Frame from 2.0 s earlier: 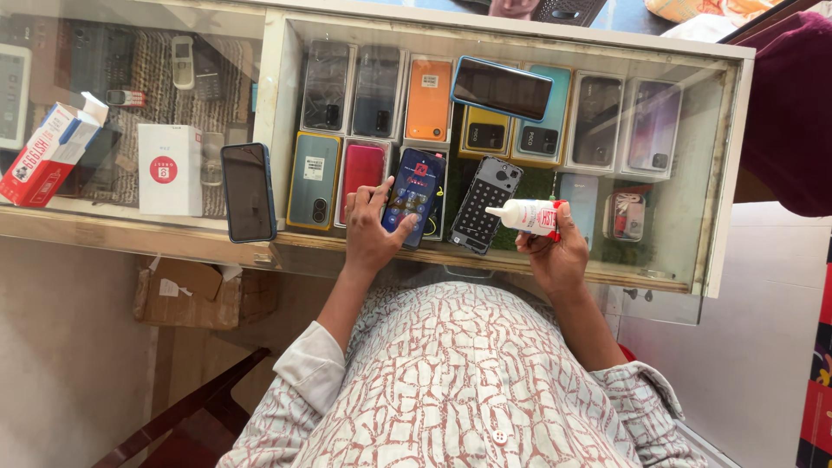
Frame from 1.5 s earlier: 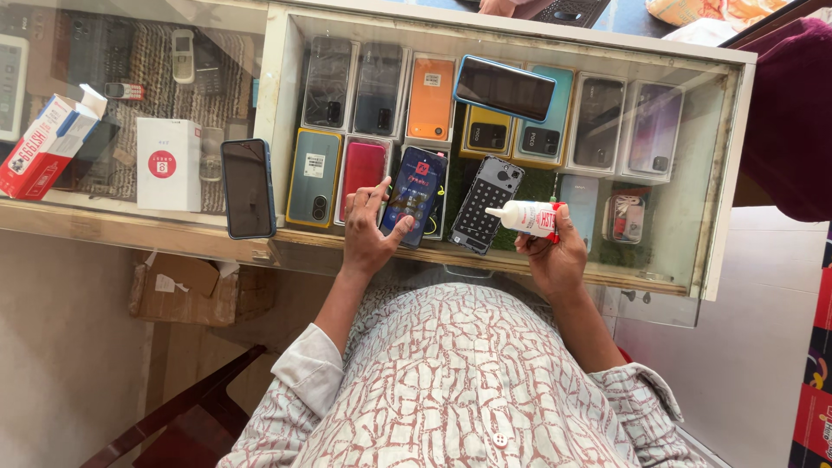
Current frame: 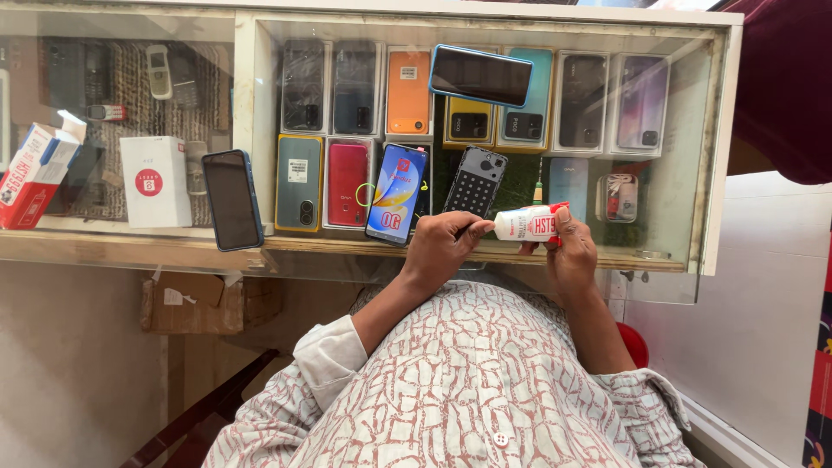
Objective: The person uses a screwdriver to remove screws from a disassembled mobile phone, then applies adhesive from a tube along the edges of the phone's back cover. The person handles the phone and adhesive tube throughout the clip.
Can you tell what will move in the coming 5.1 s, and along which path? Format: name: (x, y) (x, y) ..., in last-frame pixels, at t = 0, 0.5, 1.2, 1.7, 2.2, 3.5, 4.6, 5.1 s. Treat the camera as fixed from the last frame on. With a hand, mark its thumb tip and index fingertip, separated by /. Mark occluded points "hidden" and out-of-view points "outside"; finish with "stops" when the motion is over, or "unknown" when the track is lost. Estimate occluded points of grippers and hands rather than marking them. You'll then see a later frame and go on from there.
white and red adhesive tube: (530, 224) (599, 209) (607, 210) (594, 193) (590, 197) (566, 191) (557, 202) (554, 207)
black phone back cover with dotted pattern: (474, 189) (474, 189) (474, 189) (484, 184) (481, 184) (467, 232) (463, 241) (460, 242)
small white tube cap: (487, 226) (450, 185) (542, 204) (542, 204) (542, 204) hidden hidden hidden
left hand: (488, 226)/(485, 222) (453, 188)/(449, 177) (514, 195)/(507, 160) (489, 205)/(447, 155) (485, 200)/(450, 153) (461, 203)/(470, 201) stops
right hand: (565, 203)/(528, 209) (646, 195)/(607, 191) (656, 202)/(612, 193) (642, 185)/(599, 179) (638, 189)/(595, 184) (612, 195)/(574, 181) (595, 203)/(569, 182) (591, 208)/(568, 187)

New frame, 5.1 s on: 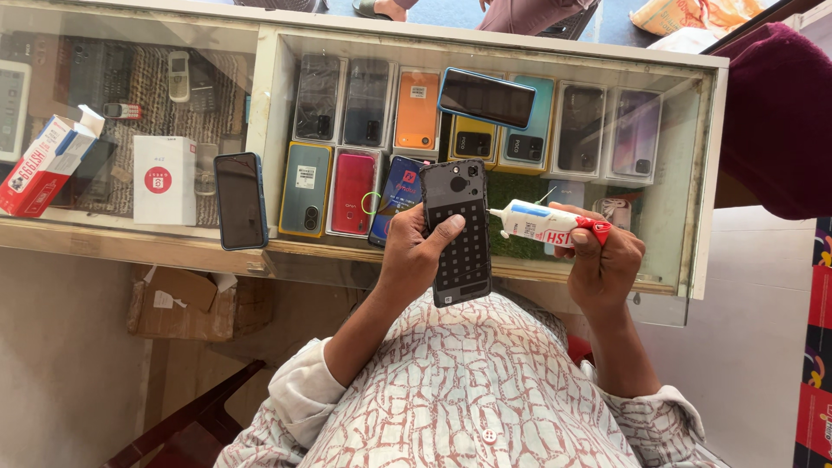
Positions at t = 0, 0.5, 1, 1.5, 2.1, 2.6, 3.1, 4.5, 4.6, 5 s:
white and red adhesive tube: (546, 224) (547, 225) (544, 231) (546, 232) (549, 213) (552, 207) (552, 207) (557, 195) stops
right hand: (580, 225)/(559, 206) (580, 227)/(560, 210) (577, 232)/(558, 222) (580, 232)/(562, 223) (583, 213)/(562, 197) (586, 207)/(566, 195) (588, 205)/(566, 195) (589, 197)/(571, 180) stops

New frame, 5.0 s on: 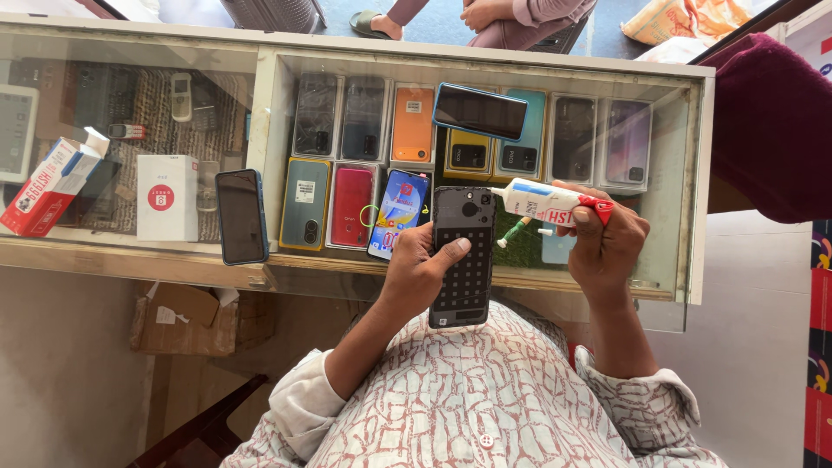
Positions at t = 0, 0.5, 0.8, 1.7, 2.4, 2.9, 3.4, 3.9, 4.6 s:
white and red adhesive tube: (547, 203) (546, 203) (544, 203) (537, 204) (530, 206) (522, 209) (528, 207) (535, 206) (542, 206)
right hand: (579, 204)/(564, 192) (578, 201)/(560, 190) (575, 202)/(559, 191) (566, 200)/(549, 188) (561, 204)/(545, 187) (552, 206)/(538, 185) (556, 206)/(544, 186) (565, 205)/(551, 192) (573, 203)/(557, 190)

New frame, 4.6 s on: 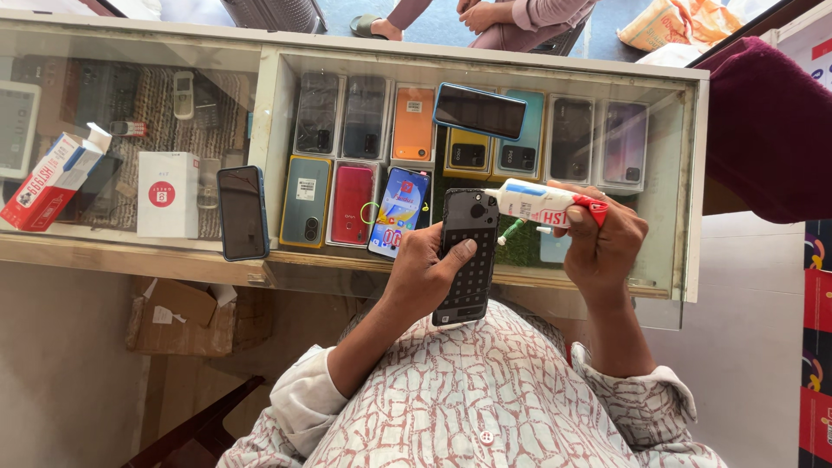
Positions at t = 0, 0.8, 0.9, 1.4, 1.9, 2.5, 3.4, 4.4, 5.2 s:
white and red adhesive tube: (542, 204) (521, 211) (519, 213) (522, 213) (529, 210) (524, 214) (520, 213) (515, 223) (509, 232)
left hand: (471, 243)/(476, 244) (477, 248)/(481, 246) (477, 248)/(481, 246) (480, 248)/(494, 232) (481, 250)/(497, 234) (455, 229)/(499, 237) (424, 220)/(502, 234) stops
right hand: (572, 201)/(556, 188) (547, 212)/(535, 191) (547, 212)/(534, 190) (552, 211)/(538, 188) (558, 210)/(545, 189) (554, 212)/(541, 190) (550, 208)/(537, 189) (542, 221)/(530, 199) (535, 226)/(526, 204)

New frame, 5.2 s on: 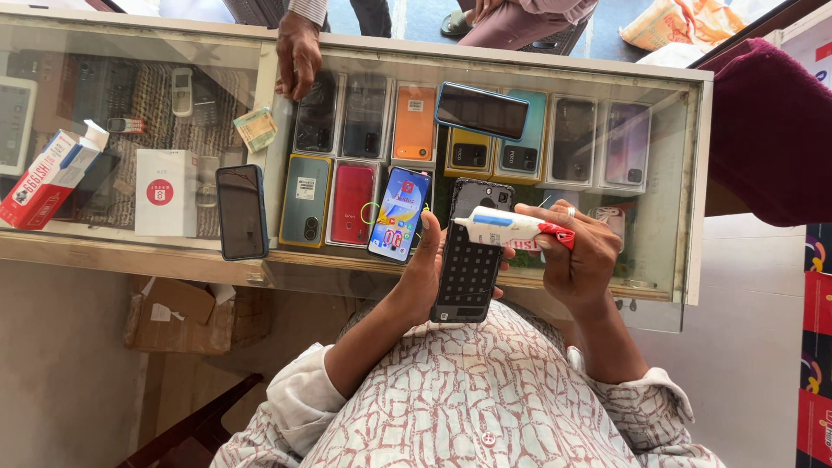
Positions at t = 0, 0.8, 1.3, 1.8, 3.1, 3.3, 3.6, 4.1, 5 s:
white and red adhesive tube: (511, 230) (510, 232) (506, 235) (505, 237) (501, 241) (500, 241) (500, 245) (498, 248) (498, 252)
black phone back cover with dotted pattern: (471, 252) (471, 251) (469, 248) (468, 246) (467, 237) (466, 233) (464, 231) (462, 224) (461, 217)
left hand: (422, 216)/(502, 231) (421, 215)/(502, 233) (418, 212)/(500, 233) (416, 208)/(499, 233) (411, 196)/(491, 211) (408, 193)/(489, 207) (408, 192)/(488, 207) (402, 180)/(495, 208) (407, 174)/(495, 205)
right hand: (537, 224)/(528, 202) (536, 228)/(525, 205) (534, 230)/(523, 208) (532, 233)/(523, 210) (524, 242)/(517, 219) (527, 239)/(517, 222) (527, 242)/(516, 226) (523, 249)/(515, 225) (526, 251)/(514, 235)

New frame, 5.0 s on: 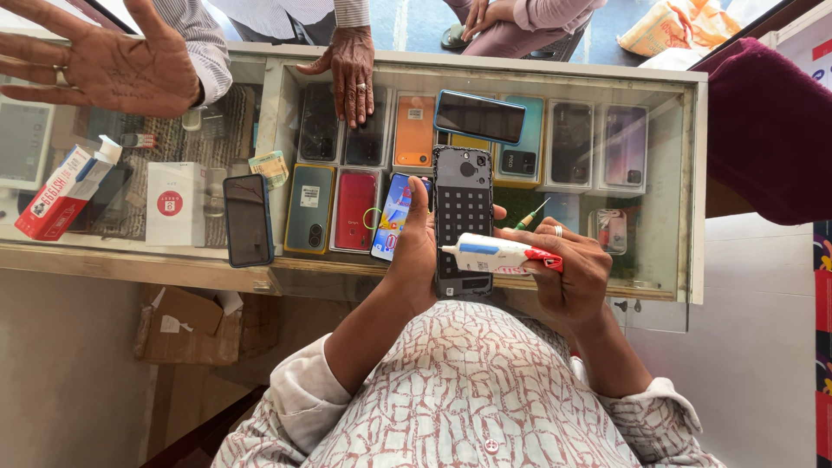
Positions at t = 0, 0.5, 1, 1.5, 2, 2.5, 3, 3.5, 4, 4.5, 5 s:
black phone back cover with dotted pattern: (463, 221) (463, 220) (461, 210) (459, 203) (456, 196) (452, 196) (446, 190) (443, 184) (439, 180) (409, 167) (408, 166)
left hand: (408, 179)/(497, 209) (409, 176)/(492, 196) (416, 168)/(487, 168) (412, 162)/(485, 161) (409, 156)/(480, 154) (405, 155)/(477, 154) (395, 151)/(465, 146) (392, 148)/(462, 141) (387, 147)/(454, 132) (352, 155)/(413, 112) (350, 156)/(408, 110)
right hand: (529, 253)/(517, 238) (527, 251)/(518, 235) (531, 253)/(522, 239) (533, 253)/(520, 233) (534, 249)/(524, 232) (536, 262)/(521, 239) (530, 255)/(521, 233) (535, 258)/(524, 236) (541, 272)/(530, 242) (544, 266)/(534, 241) (546, 261)/(536, 235)

